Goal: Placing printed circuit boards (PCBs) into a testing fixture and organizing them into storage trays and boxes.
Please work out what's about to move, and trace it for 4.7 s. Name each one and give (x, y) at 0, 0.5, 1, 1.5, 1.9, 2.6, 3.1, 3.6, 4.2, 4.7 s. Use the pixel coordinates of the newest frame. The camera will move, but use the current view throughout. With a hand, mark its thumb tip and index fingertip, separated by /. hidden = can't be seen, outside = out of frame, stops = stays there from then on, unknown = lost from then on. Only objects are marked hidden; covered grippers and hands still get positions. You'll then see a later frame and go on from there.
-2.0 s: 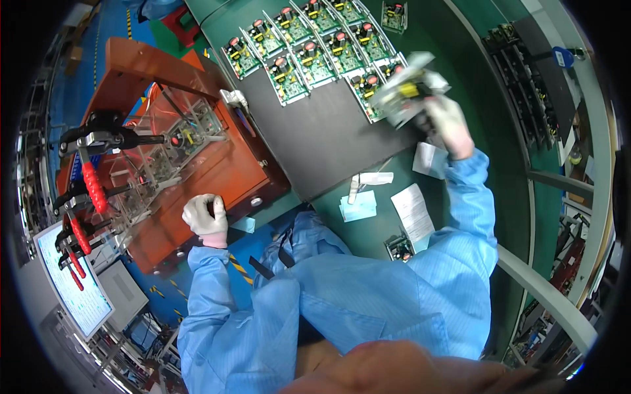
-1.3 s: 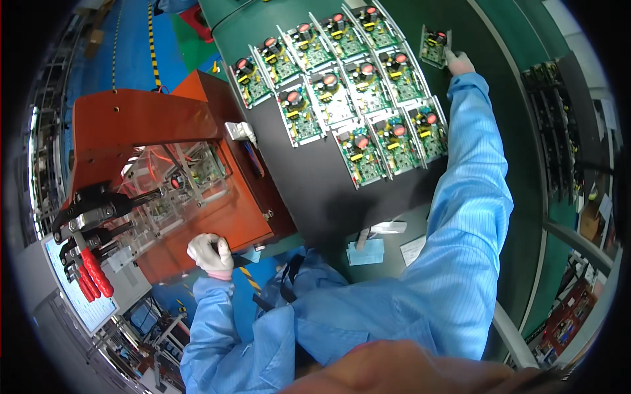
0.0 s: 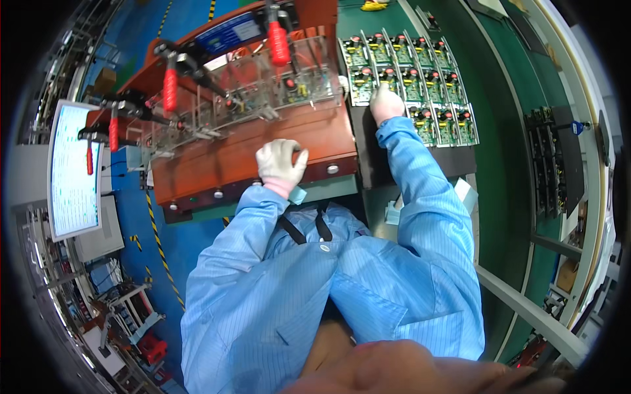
left hand: (304, 153)/(297, 149) (309, 161)/(302, 150) (297, 159)/(293, 149) (302, 152)/(302, 140) (310, 185)/(316, 175) (317, 196)/(318, 178) (316, 193)/(319, 175) (317, 195)/(321, 176) (317, 199)/(318, 182) (316, 199)/(316, 184)
right hand: (376, 90)/(383, 92) (386, 92)/(396, 92) (373, 199)/(376, 197) (382, 272)/(381, 274) (385, 270)/(386, 276) (377, 266)/(379, 263) (379, 266)/(380, 263) (379, 262)/(381, 265) (380, 265)/(380, 269) (420, 262)/(434, 270)

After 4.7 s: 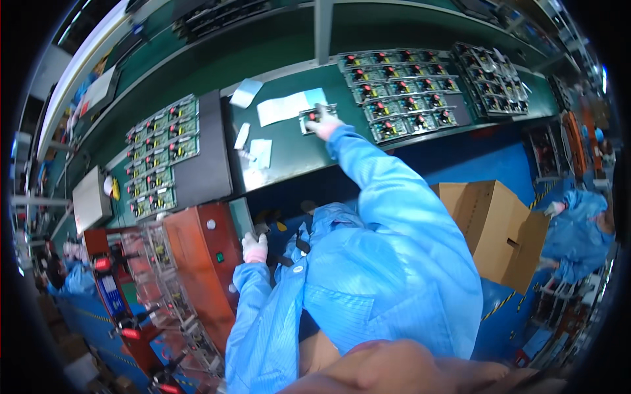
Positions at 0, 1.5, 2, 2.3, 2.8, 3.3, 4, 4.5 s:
green circuit board in metal bracket: (317, 119) (446, 104) (455, 99) stops
left hand: (264, 236)/(253, 236) (293, 188)/(287, 187) (295, 196)/(289, 195) (289, 209)/(284, 210) (281, 231)/(279, 232) (276, 221)/(273, 222) (300, 268)/(299, 271) (281, 244)/(280, 243)
right hand: (308, 125)/(319, 105) (450, 102)/(450, 95) (441, 87)/(440, 83) (375, 102)/(369, 96) (307, 172)/(301, 173) (319, 169)/(314, 167) (311, 180)/(305, 184) (310, 176)/(302, 176)

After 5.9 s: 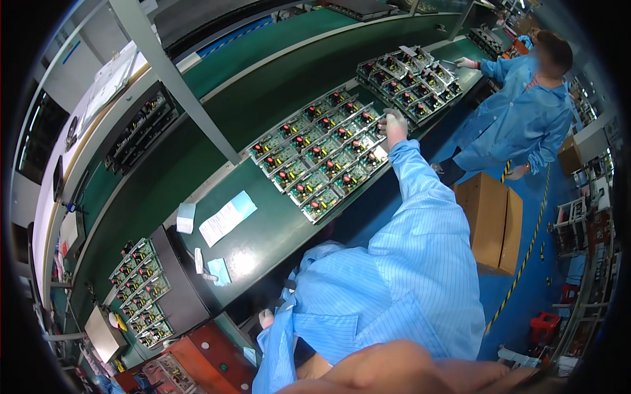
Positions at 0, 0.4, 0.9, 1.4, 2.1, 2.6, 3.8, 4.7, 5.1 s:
silver metal bracket: (449, 66) (449, 66) (449, 66) (449, 66) (449, 69) (370, 65) (237, 196) (242, 215) (242, 215)
left hand: (266, 309)/(265, 309) (265, 307)/(265, 307) (267, 303)/(266, 303) (265, 296)/(265, 296) (260, 298)/(260, 298) (262, 304)/(262, 303) (295, 333)/(296, 333) (303, 354)/(305, 353) (322, 360)/(324, 358)
right hand: (389, 117)/(384, 110) (393, 114)/(388, 109) (426, 91)/(423, 91) (455, 85)/(444, 87) (454, 94)/(444, 90) (391, 84)/(360, 87) (256, 192)/(262, 180) (252, 307)/(253, 308) (250, 329)/(252, 330)

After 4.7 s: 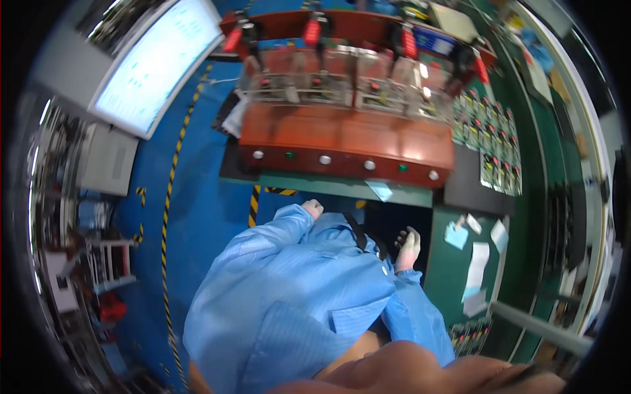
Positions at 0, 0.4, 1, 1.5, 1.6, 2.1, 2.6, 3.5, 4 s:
left hand: (321, 207)/(318, 206) (299, 212)/(297, 213) (334, 214)/(331, 213) (322, 230)/(319, 229) (322, 227)/(319, 226) (332, 207)/(329, 207) (324, 234)/(323, 235) (325, 260)/(321, 261) (330, 254)/(325, 254)
right hand: (412, 233)/(408, 228) (397, 211)/(392, 207) (415, 188)/(408, 187) (414, 186)/(407, 190) (413, 187)/(407, 190) (411, 186)/(404, 189) (392, 180)/(387, 185) stops

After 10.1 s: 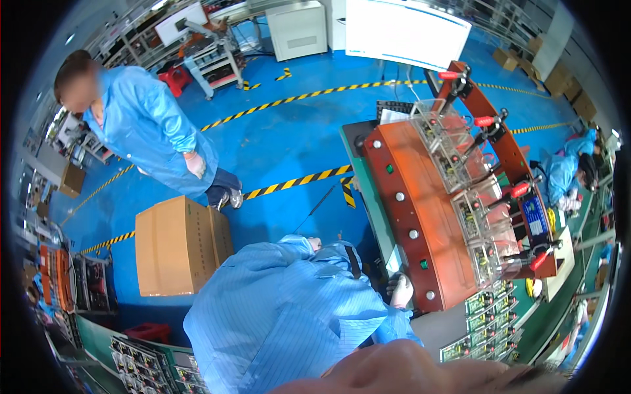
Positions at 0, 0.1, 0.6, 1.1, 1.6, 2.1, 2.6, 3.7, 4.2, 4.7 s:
left hand: (322, 249)/(321, 246) (322, 248)/(321, 246) (322, 247)/(321, 246) (320, 248)/(319, 245) (323, 240)/(321, 238) (417, 223)/(423, 209) (428, 247)/(442, 220) (427, 247)/(443, 219) (422, 279)/(446, 248) (423, 278)/(445, 256)
right hand: (403, 276)/(397, 274) (403, 275)/(396, 274) (402, 277)/(396, 275) (403, 277)/(397, 275) (403, 277)/(396, 275) (459, 297)/(460, 291) (461, 293)/(470, 291) (460, 293)/(465, 291) stops

